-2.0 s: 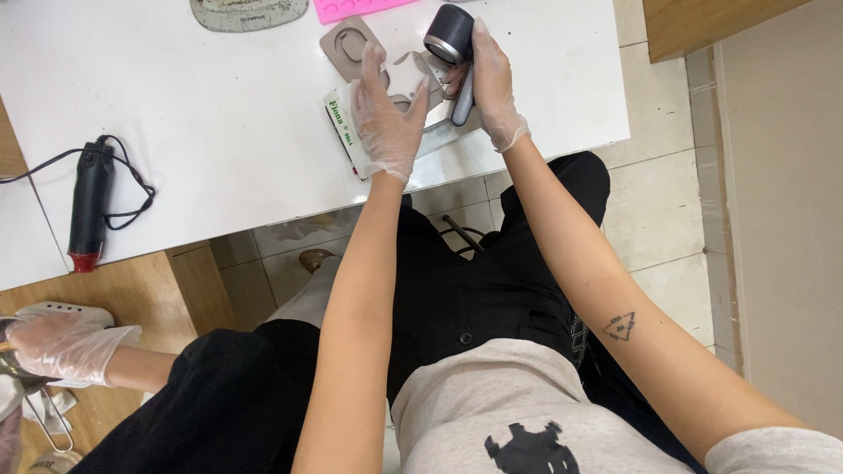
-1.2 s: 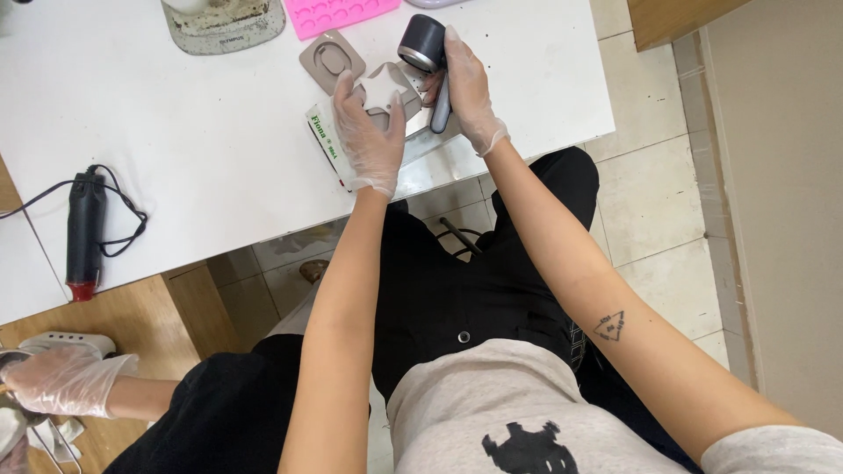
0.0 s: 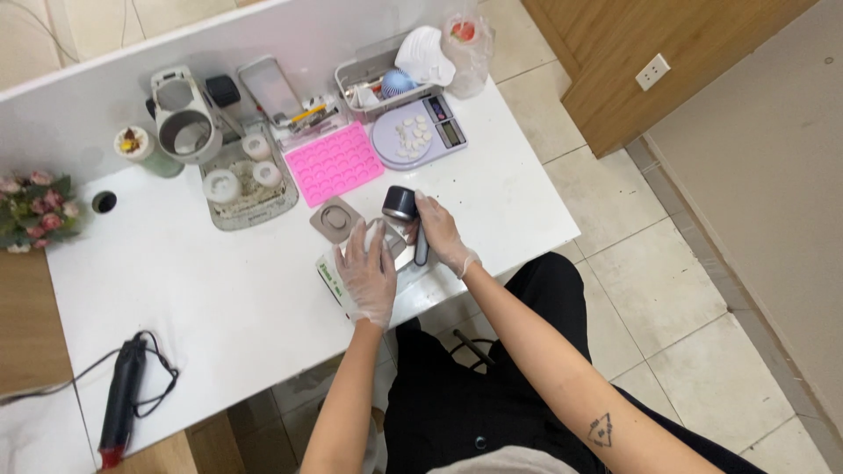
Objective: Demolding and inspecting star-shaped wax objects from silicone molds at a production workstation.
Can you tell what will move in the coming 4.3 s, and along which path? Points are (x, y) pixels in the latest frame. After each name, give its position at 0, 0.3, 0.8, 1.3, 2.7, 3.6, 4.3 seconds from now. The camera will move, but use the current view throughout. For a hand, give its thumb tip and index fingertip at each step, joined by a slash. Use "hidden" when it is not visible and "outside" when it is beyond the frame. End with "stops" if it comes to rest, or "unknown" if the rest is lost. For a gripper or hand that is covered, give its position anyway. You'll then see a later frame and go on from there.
dark handheld mini fan: (408, 216) (408, 217) (408, 218) (405, 217) (400, 222) (394, 206) (402, 226)
gray star mold with white wax: (383, 241) (385, 239) (388, 238) (383, 236) (374, 251) (355, 279) (376, 252)
left hand: (385, 247)/(380, 224) (393, 250)/(382, 221) (400, 242)/(384, 218) (395, 245)/(387, 225) (397, 258)/(374, 232) (408, 311)/(351, 264) (408, 252)/(347, 219)

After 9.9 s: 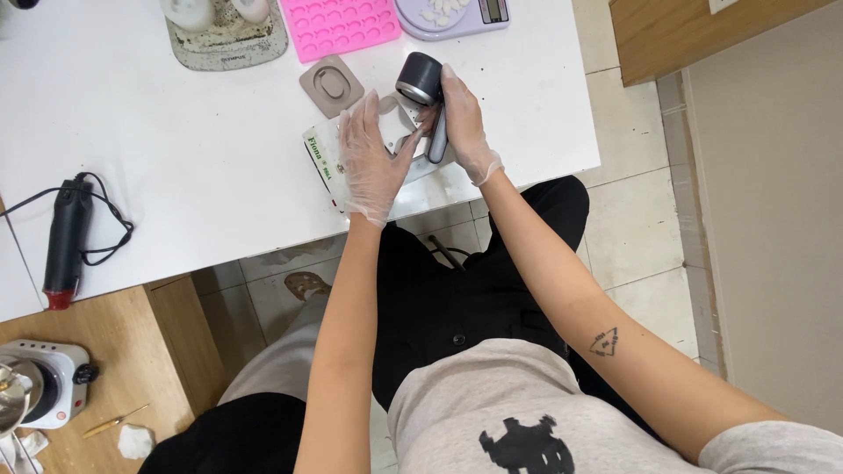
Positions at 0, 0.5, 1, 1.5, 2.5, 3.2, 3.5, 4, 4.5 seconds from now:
left hand: (418, 134)/(369, 93) (416, 137)/(366, 93) (412, 137)/(355, 97) (409, 139)/(357, 100) (413, 138)/(382, 102) stops

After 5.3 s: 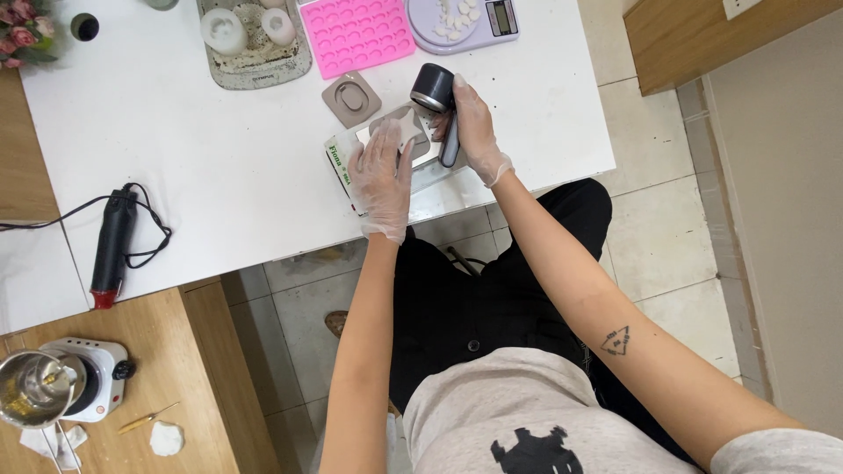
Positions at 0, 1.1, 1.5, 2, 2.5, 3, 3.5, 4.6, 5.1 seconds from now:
left hand: (411, 148)/(393, 121) (418, 149)/(385, 117) (421, 148)/(385, 123) (417, 146)/(383, 132) (416, 147)/(379, 128) (427, 144)/(371, 110) (426, 146)/(378, 109) (431, 158)/(405, 104) (435, 163)/(391, 99)

